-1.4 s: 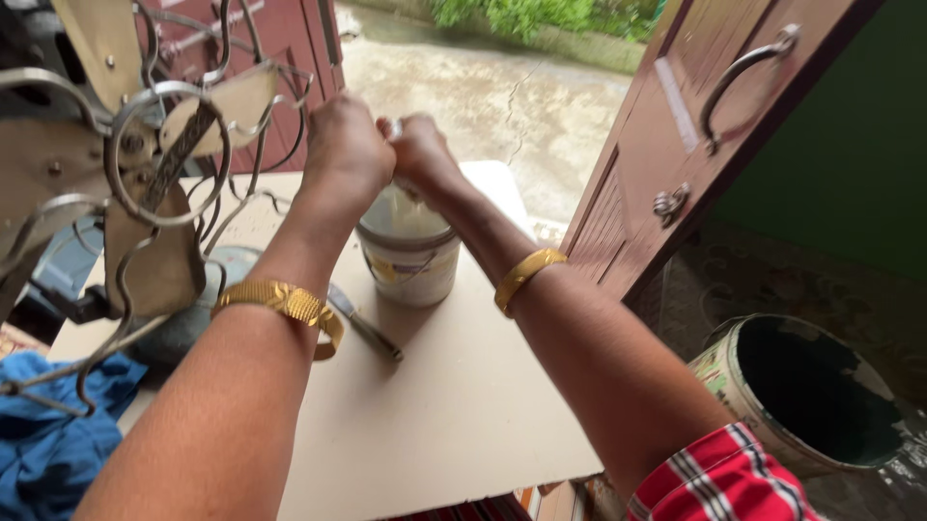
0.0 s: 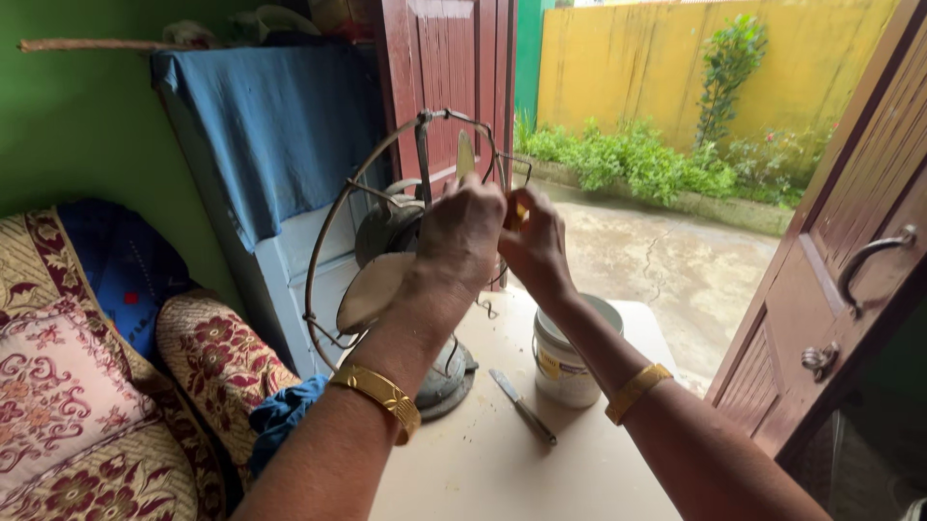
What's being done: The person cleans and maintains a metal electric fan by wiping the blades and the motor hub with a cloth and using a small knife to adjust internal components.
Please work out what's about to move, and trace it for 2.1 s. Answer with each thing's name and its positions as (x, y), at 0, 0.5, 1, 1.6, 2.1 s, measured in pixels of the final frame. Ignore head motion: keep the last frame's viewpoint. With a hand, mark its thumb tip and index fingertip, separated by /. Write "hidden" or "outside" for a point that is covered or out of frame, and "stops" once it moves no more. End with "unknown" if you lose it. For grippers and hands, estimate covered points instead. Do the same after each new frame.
metal electric table fan: (416, 268) (432, 268) (440, 277) (442, 263) (439, 257)
small yellow patterned cloth: (519, 214) (504, 187) (487, 134) (463, 113) (487, 106)
left hand: (491, 222)/(486, 202) (498, 250)/(498, 232) (436, 146)/(437, 147) (444, 144)/(452, 142) (471, 150)/(477, 147)
right hand: (488, 220)/(500, 210) (485, 196)/(497, 182) (483, 138)/(489, 155) (450, 136)/(464, 129) (459, 134)/(490, 120)

